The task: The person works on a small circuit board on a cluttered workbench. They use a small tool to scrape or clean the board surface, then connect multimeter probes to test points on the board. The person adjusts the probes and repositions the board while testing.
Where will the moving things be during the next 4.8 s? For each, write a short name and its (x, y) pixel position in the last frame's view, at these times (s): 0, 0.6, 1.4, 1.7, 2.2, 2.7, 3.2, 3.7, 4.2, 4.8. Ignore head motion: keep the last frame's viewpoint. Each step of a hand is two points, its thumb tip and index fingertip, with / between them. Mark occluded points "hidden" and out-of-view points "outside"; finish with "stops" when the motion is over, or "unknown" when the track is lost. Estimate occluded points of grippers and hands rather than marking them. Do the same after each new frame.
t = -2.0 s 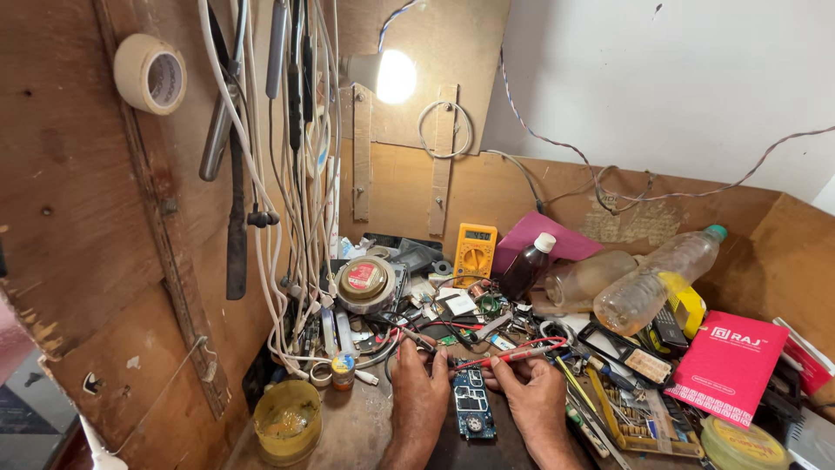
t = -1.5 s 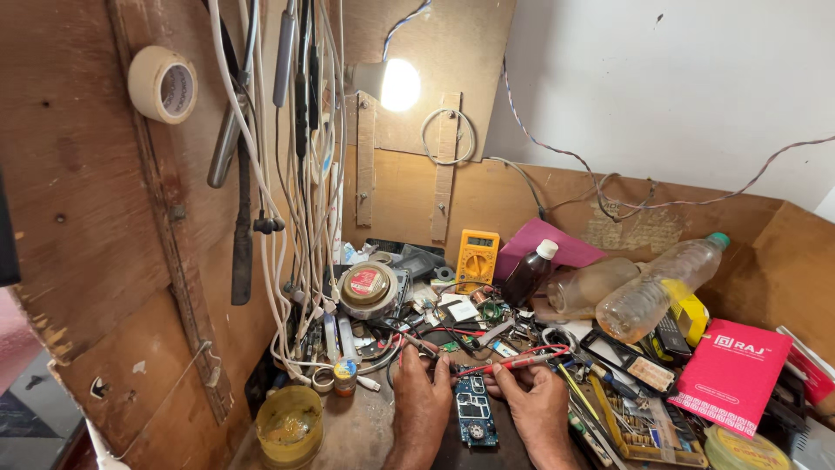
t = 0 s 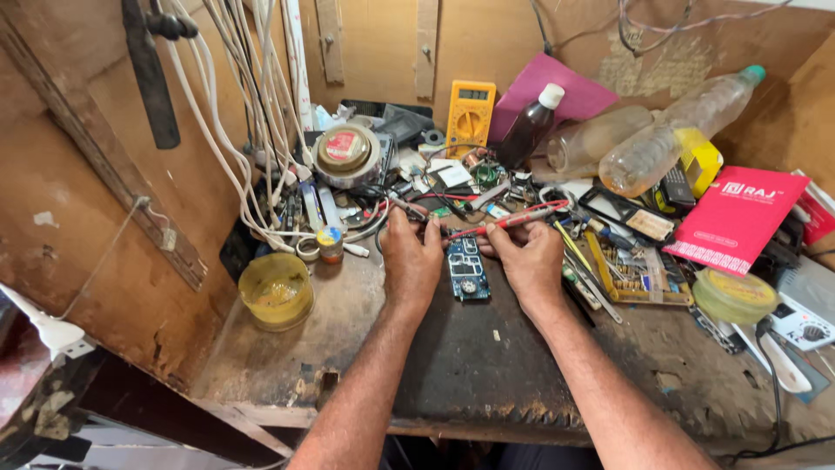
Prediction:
red multimeter probe: (506, 222) (507, 232) (493, 230) (468, 223) (418, 208) (420, 217) (393, 219) (405, 223) (373, 225) (405, 215)
black multimeter probe: (416, 215) (415, 220) (399, 193) (471, 171) (465, 177) (458, 184) (475, 147) (499, 221) (480, 179) (505, 148)
left hand: (436, 218)/(422, 213) (436, 227)/(423, 220) (411, 201)/(407, 181) (465, 196)/(465, 196) (448, 207)/(442, 206) (436, 209)/(436, 213) (397, 215)/(398, 212) (413, 219)/(414, 218) (379, 214)/(381, 216) (415, 213)/(413, 211)
right hand: (491, 225)/(489, 226) (491, 235)/(489, 235) (497, 224)/(496, 216) (464, 210)/(459, 201) (464, 209)/(450, 216) (462, 193)/(454, 206) (473, 166)/(468, 181) (482, 237)/(476, 229) (462, 199)/(460, 200) (478, 167)/(476, 165)

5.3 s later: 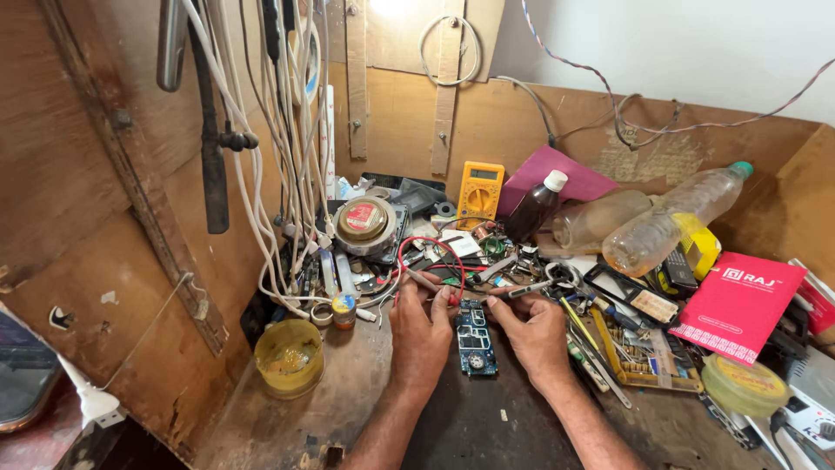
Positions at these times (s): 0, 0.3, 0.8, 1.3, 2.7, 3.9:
black multimeter probe: (519, 291) (515, 291) (514, 293) (528, 293) (523, 295) (492, 276)
left hand: (445, 288)/(439, 282) (449, 289)/(441, 284) (450, 290)/(440, 284) (450, 292)/(439, 281) (452, 291)/(442, 285) (475, 288)/(459, 292)
right hand: (493, 301)/(492, 294) (491, 302)/(489, 296) (489, 303)/(487, 298) (503, 295)/(501, 290) (498, 302)/(498, 303) (480, 315)/(473, 292)

